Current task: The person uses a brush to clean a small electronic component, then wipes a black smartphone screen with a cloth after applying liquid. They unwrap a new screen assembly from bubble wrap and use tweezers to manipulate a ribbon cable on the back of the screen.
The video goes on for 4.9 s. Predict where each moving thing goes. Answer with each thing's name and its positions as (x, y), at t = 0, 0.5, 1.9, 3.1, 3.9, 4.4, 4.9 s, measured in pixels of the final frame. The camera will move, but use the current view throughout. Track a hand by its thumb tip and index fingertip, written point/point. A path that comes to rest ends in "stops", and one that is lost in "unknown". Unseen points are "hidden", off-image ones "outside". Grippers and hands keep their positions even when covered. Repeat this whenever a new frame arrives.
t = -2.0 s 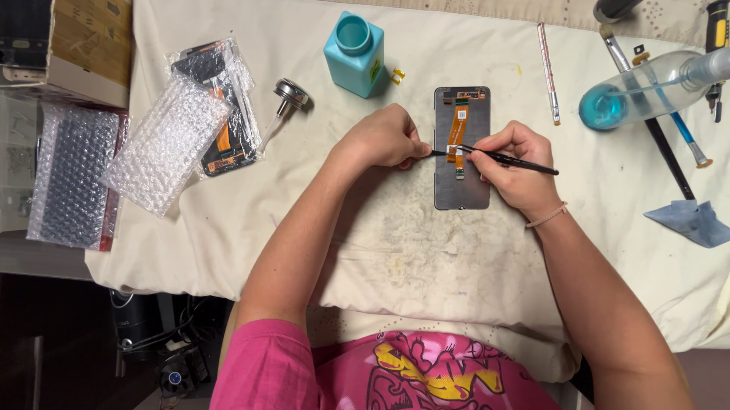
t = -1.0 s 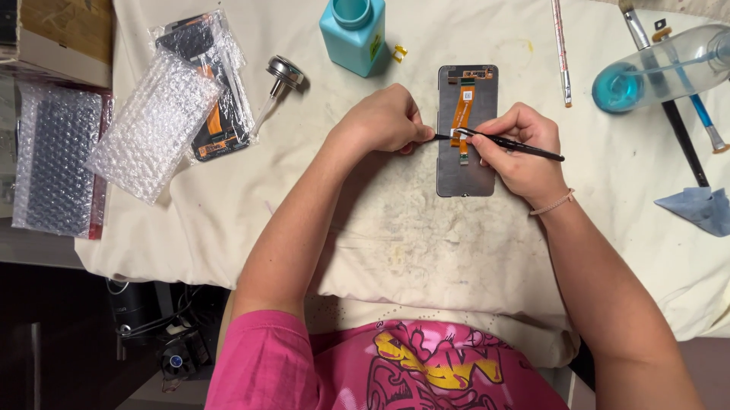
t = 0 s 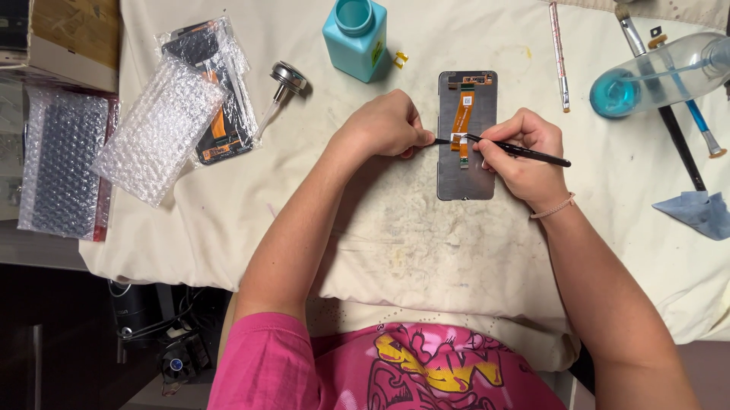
black curved-tip tweezers: (519, 150) (514, 151) (515, 150) (533, 149) (532, 139) stops
left hand: (429, 142)/(421, 150) (430, 141)/(420, 150) (429, 143)/(421, 150) (433, 137)/(414, 149) (433, 138)/(415, 148) (434, 128)/(415, 140) (437, 138)/(422, 143)
right hand: (480, 142)/(492, 140) (476, 144)/(489, 140) (476, 142)/(491, 139) (487, 145)/(508, 148) (494, 130)/(488, 129) stops

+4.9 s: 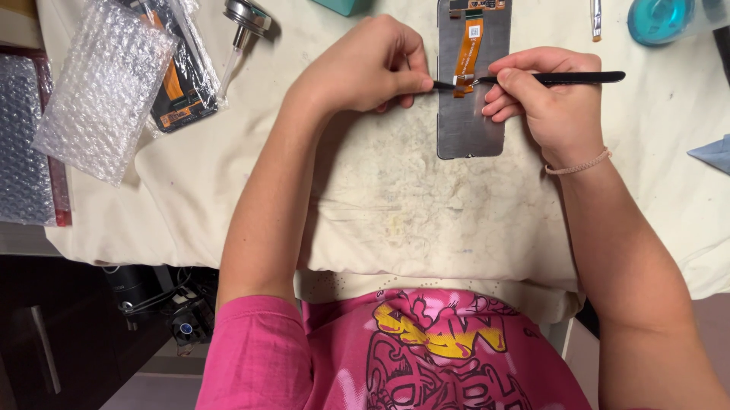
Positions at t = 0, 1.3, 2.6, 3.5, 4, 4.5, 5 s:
black curved-tip tweezers: (551, 77) (544, 86) (535, 92) (534, 93) (535, 92) (530, 95) (527, 95)
left hand: (434, 86)/(415, 94) (435, 76)/(413, 82) (439, 73)/(415, 91) (441, 70)/(419, 88) (434, 77)/(423, 89) stops
right hand: (502, 72)/(490, 72) (499, 67)/(513, 76) (493, 75)/(505, 81) (490, 74)/(504, 77) (494, 79)/(505, 75) (488, 81)/(499, 79) (487, 82)/(499, 78)

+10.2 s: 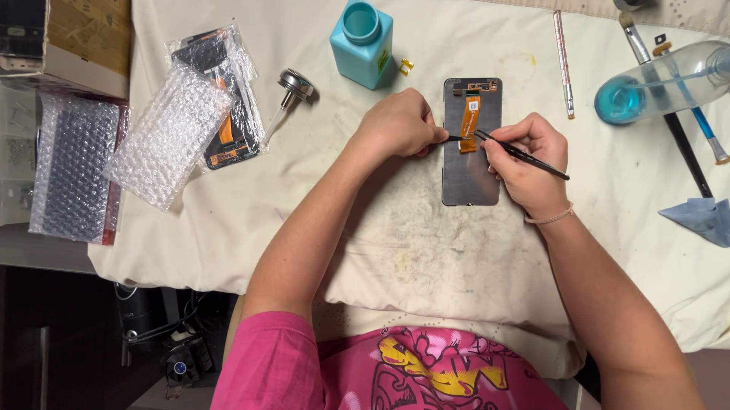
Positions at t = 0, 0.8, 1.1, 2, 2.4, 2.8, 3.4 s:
black curved-tip tweezers: (524, 156) (526, 154) (525, 153) (528, 155) (533, 155) stops
black straight-tip tweezers: (447, 137) (447, 137) (448, 137) (448, 136) (448, 138) (445, 82) (430, 91)
left hand: (442, 137)/(433, 146) (446, 134)/(425, 151) (445, 134)/(426, 152) (445, 134)/(426, 151) (447, 134)/(424, 148) (443, 89)/(448, 81) (422, 95)/(424, 97)
right hand: (489, 142)/(501, 141) (491, 135)/(502, 143) (490, 135)/(502, 142) (490, 136)/(505, 143) (499, 133)/(516, 136) stops

